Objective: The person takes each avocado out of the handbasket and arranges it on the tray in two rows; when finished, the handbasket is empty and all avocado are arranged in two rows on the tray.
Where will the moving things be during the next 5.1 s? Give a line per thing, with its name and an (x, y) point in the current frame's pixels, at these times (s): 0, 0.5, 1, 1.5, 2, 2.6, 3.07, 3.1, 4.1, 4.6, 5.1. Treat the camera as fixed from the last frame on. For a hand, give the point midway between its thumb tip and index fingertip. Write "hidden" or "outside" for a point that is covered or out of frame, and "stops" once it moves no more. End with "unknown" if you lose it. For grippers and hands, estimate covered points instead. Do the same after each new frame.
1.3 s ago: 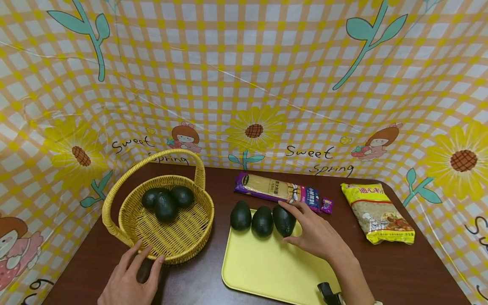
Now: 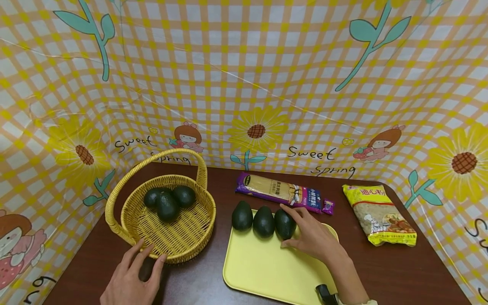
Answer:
right hand: (292, 223) (293, 224) (292, 221) (273, 213) (246, 212) (226, 214) (213, 212) (212, 212) (192, 214) (186, 213) (181, 212)

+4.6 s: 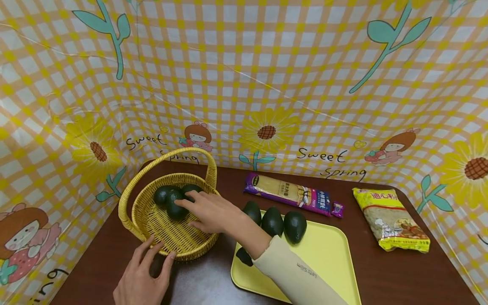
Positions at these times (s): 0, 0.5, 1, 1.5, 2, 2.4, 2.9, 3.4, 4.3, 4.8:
dark green avocado: (177, 205) (177, 205) (176, 207) (176, 213) (178, 223) (179, 224) (179, 225) (181, 223) (188, 223) (196, 223)
right hand: (196, 212) (191, 210) (188, 207) (187, 212) (188, 222) (189, 225) (190, 225) (191, 223) (198, 223) (205, 221)

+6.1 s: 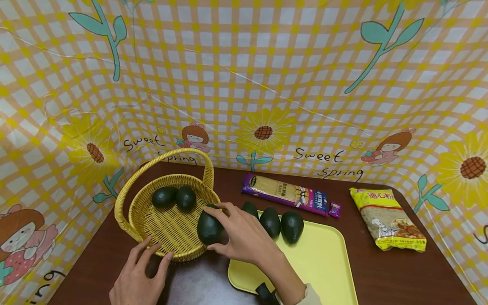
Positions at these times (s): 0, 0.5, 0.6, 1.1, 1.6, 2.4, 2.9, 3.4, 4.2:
dark green avocado: (211, 227) (223, 232) (226, 234) (239, 241) (244, 249) (242, 255) stops
right hand: (218, 226) (231, 231) (235, 233) (247, 241) (251, 249) (250, 253) (250, 253) (250, 247) (236, 233)

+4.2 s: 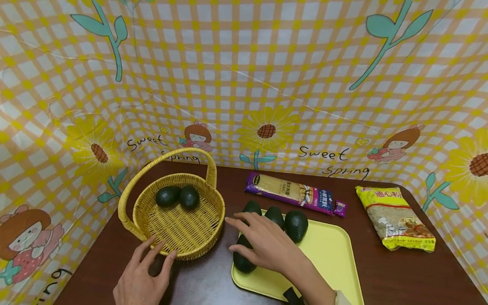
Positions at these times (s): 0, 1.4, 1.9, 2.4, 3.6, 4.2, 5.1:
dark green avocado: (189, 197) (189, 197) (189, 197) (189, 199) (192, 204) (196, 209) (197, 209)
right hand: (239, 232) (212, 208) (206, 202) (202, 197) (203, 202) (205, 206) (207, 208)

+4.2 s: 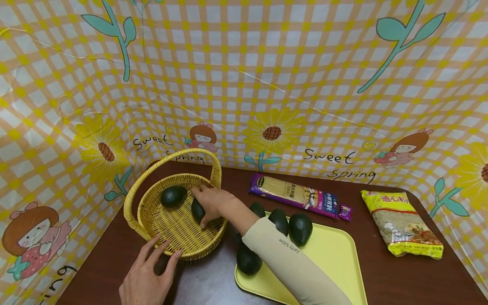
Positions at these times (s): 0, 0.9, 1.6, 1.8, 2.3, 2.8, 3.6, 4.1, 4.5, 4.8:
dark green avocado: (200, 209) (201, 210) (204, 209) (208, 212) (219, 217) (232, 222) (253, 236) (269, 246) (276, 251) (277, 253)
right hand: (209, 207) (211, 209) (213, 209) (217, 211) (227, 214) (238, 218) (260, 232) (276, 243) (283, 247) (285, 249)

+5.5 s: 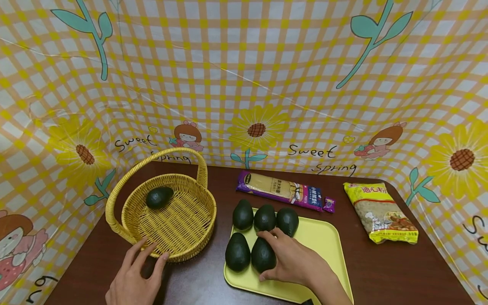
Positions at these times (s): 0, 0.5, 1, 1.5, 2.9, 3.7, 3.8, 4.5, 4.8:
right hand: (270, 254) (269, 257) (270, 256) (272, 252) (246, 223) (211, 218) (206, 217) (194, 209) (186, 207)

